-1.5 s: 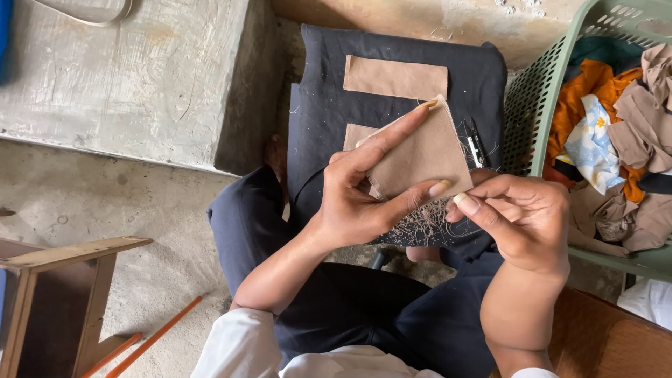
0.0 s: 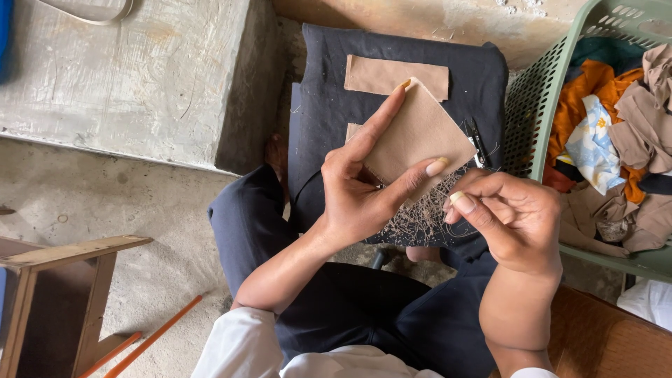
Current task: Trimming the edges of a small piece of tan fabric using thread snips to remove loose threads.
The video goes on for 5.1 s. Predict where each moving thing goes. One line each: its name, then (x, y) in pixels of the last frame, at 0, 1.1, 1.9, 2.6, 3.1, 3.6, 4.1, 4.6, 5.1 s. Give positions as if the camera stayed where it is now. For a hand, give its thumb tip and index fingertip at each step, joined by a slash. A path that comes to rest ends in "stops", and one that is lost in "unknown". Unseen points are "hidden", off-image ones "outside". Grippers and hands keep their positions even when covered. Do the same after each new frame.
tan fabric piece with frayed edges: (416, 136) (415, 130) (435, 130) (433, 133) (433, 134) (432, 134) (438, 135) (434, 136) (398, 119)
left hand: (437, 170)/(394, 91) (430, 164)/(375, 96) (442, 174)/(388, 94) (446, 179)/(390, 101) (445, 177)/(385, 102) (443, 177)/(384, 101) (447, 181)/(392, 103) (446, 178)/(383, 103) (424, 159)/(344, 96)
right hand: (459, 196)/(460, 209) (460, 185)/(454, 180) (494, 175)/(479, 164) (471, 181)/(472, 176) (484, 182)/(479, 177) (495, 186)/(465, 171) (474, 182)/(467, 177) (473, 180)/(467, 179) (489, 187)/(481, 187)

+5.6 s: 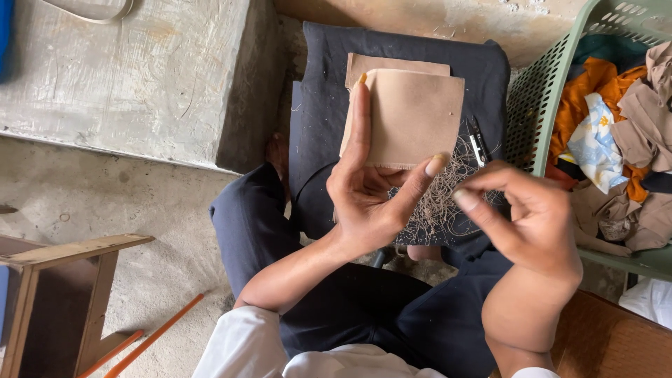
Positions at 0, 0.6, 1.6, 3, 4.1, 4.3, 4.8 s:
tan fabric piece with frayed edges: (404, 119) (423, 101) (485, 162) (437, 162) (434, 162) (426, 157) (427, 159)
black and silver thread snips: (478, 145) (482, 133) (575, 144) (536, 204) (518, 205) (511, 211) (495, 206)
left hand: (437, 168)/(355, 92) (456, 154)/(397, 65) (459, 242)/(506, 109) (466, 196)/(452, 126) (467, 196)/(443, 120) (462, 197)/(428, 114) (466, 195)/(429, 109)
right hand: (460, 197)/(458, 190) (477, 128)/(486, 126) (567, 155)/(564, 160) (567, 201)/(526, 170) (521, 214)/(499, 209) (536, 205)/(499, 227) (514, 206)/(498, 240)

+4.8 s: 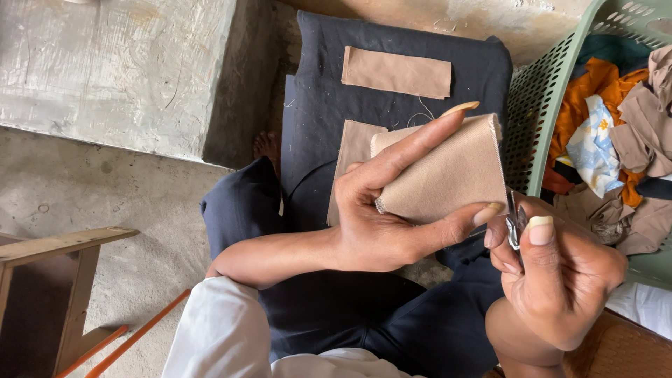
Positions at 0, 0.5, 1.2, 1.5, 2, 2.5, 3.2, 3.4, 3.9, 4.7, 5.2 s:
tan fabric piece with frayed edges: (443, 170) (447, 171) (446, 170) (446, 169) (448, 169) (454, 171) (472, 160) (459, 154) (448, 165) stops
black and silver thread snips: (514, 224) (511, 224) (508, 224) (509, 223) (510, 220) (550, 222) (560, 203) (555, 202) (527, 215) (516, 218) (516, 218)
left hand: (486, 213)/(448, 113) (488, 214)/(451, 114) (486, 214)/(449, 112) (489, 216)/(450, 113) (490, 216)/(452, 112) (491, 216)/(464, 119) (477, 188)/(501, 124) (488, 188)/(489, 118) (488, 207)/(472, 131) (484, 206)/(468, 146) (485, 206)/(468, 144)
right hand: (537, 224)/(514, 258) (530, 213)/(494, 237) (530, 210)/(496, 254) (528, 210)/(512, 269) (529, 207)/(510, 267) (521, 206)/(514, 201) (520, 191)/(521, 207) (513, 188)/(517, 198) (544, 205)/(533, 255) (530, 198)/(510, 246) (527, 200)/(495, 223)

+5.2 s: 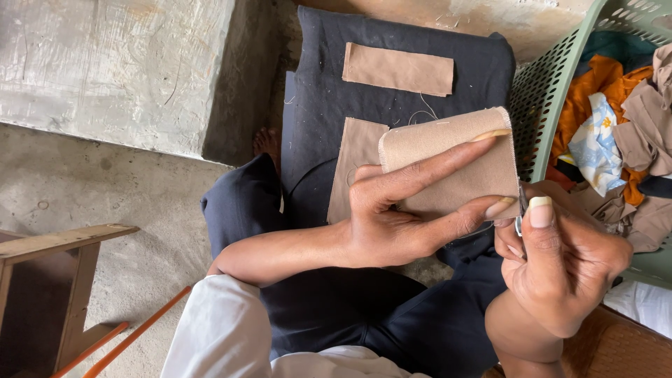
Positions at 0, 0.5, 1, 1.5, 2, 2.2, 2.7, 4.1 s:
black and silver thread snips: (521, 218) (520, 219) (520, 220) (518, 221) (519, 221) (518, 221) (516, 220) (544, 213)
left hand: (490, 206)/(474, 142) (490, 210)/(476, 138) (493, 208)/(476, 138) (491, 212)/(476, 135) (490, 209)/(474, 134) (489, 209)/(472, 130) (491, 206)/(473, 131) (487, 208)/(470, 126)
right hand: (533, 199)/(499, 222) (535, 200)/(520, 253) (534, 202)/(515, 245) (534, 202)/(517, 250) (535, 199)/(519, 251) (533, 199)/(523, 254) (530, 199)/(517, 250) (509, 202)/(508, 216)

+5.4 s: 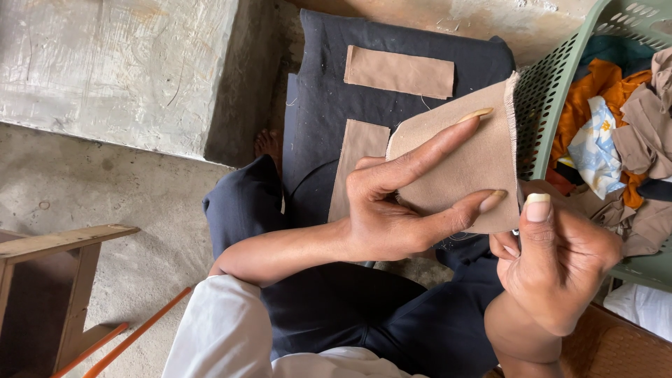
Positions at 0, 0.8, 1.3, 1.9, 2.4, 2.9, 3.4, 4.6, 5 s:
tan fabric piece with frayed edges: (462, 164) (461, 166) (460, 165) (461, 165) (462, 167) (463, 168) (463, 168) (468, 191) (466, 161)
black and silver thread snips: (520, 215) (519, 213) (518, 213) (518, 213) (523, 213) (522, 213) (520, 212) (552, 212) (550, 213)
left hand: (491, 203)/(463, 120) (490, 204)/(462, 121) (491, 206)/(462, 121) (492, 205)/(461, 122) (492, 207)/(462, 121) (494, 207)/(465, 123) (494, 208)/(465, 124) (492, 224)/(505, 112) (487, 193)/(486, 128)
right hand: (533, 195)/(525, 253) (533, 194)/(527, 256) (531, 194)/(525, 256) (534, 193)/(532, 257) (540, 192)/(533, 257) (537, 194)/(532, 259) (535, 193)/(530, 260) (519, 200)/(525, 222) (515, 204)/(521, 212)

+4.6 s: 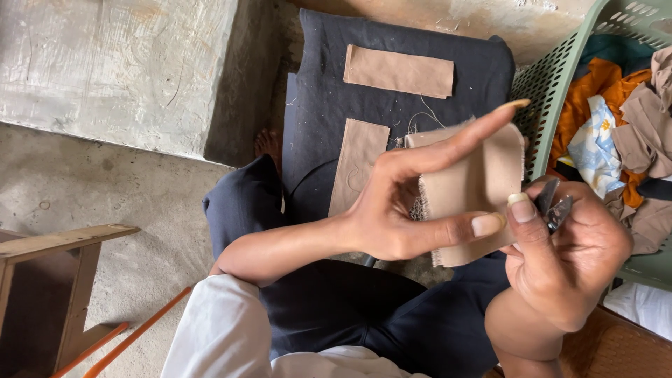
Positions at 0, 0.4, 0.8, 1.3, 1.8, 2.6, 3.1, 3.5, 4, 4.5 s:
tan fabric piece with frayed edges: (468, 189) (466, 159) (460, 170) (461, 171) (462, 170) (462, 169) (463, 170) (464, 171) (459, 172) (456, 162)
black and silver thread snips: (552, 210) (550, 211) (528, 215) (520, 209) (519, 202) (518, 199) (518, 197) (523, 194) (543, 212) (525, 211)
left hand: (492, 222)/(505, 110) (487, 191)/(486, 126) (484, 203)/(470, 131) (486, 208)/(468, 135) (489, 206)/(465, 123) (490, 205)/(463, 121) (491, 204)/(465, 122) (492, 204)/(464, 120) (481, 202)/(452, 109) (485, 206)/(450, 108)
right hand: (520, 198)/(526, 220) (515, 202)/(521, 210) (547, 203)/(545, 265) (531, 196)/(517, 253) (532, 194)/(520, 251) (534, 194)/(524, 250) (531, 193)/(509, 242) (537, 189)/(528, 253) (506, 195)/(510, 216) (547, 199)/(551, 255)

